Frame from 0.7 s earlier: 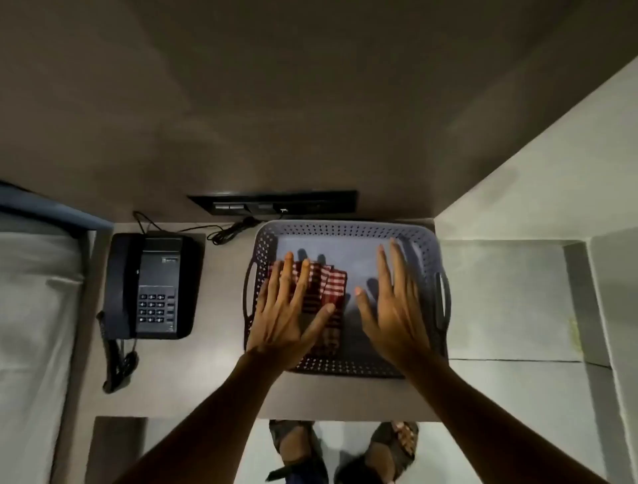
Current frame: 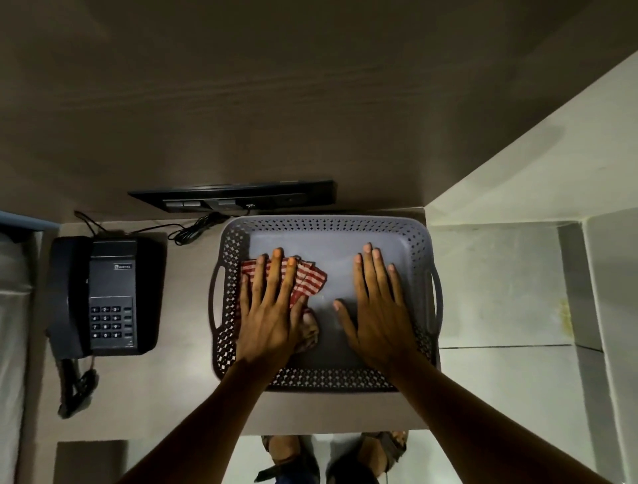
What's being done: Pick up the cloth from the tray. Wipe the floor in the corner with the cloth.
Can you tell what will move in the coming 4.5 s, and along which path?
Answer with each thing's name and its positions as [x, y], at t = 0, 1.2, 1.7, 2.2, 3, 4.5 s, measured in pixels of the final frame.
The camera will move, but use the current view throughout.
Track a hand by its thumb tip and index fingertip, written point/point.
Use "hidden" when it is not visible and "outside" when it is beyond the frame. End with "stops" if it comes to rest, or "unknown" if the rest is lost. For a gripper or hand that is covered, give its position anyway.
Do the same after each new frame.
red and white checkered cloth: [287, 294] outside [598, 346] [558, 318] [547, 321] [562, 334]
left hand: [301, 298]/[286, 259] [631, 325]/[627, 324] [603, 339]/[588, 340] [577, 333]/[568, 308] [554, 331]/[556, 316] [565, 353]/[573, 338]
right hand: [337, 297]/[362, 256] [633, 393]/outside [594, 401]/[623, 383] [536, 378]/[565, 365] [534, 378]/[570, 368] [538, 377]/[573, 372]

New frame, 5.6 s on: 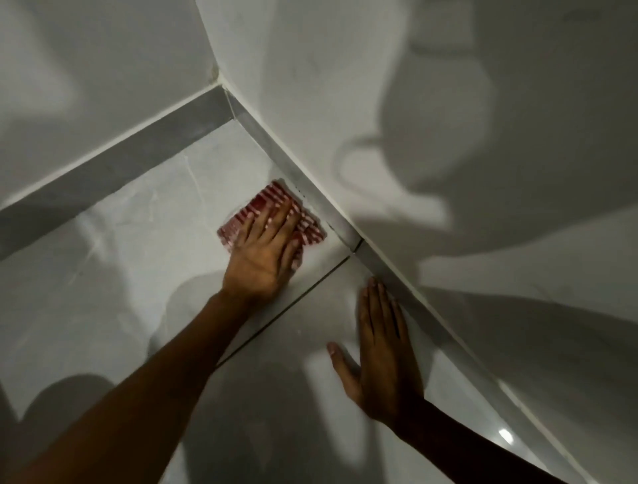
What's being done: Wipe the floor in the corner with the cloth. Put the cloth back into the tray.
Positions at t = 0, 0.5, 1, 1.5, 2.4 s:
red and white checkered cloth: [271, 224] [289, 220] [302, 236] [305, 306] hidden
left hand: [296, 242]/[291, 213] [318, 238]/[309, 209] [326, 257]/[323, 230] [297, 299]/[315, 298] unknown
right hand: [333, 342]/[369, 290] [333, 337]/[370, 290] [329, 340]/[370, 289] [322, 386]/[363, 298] unknown

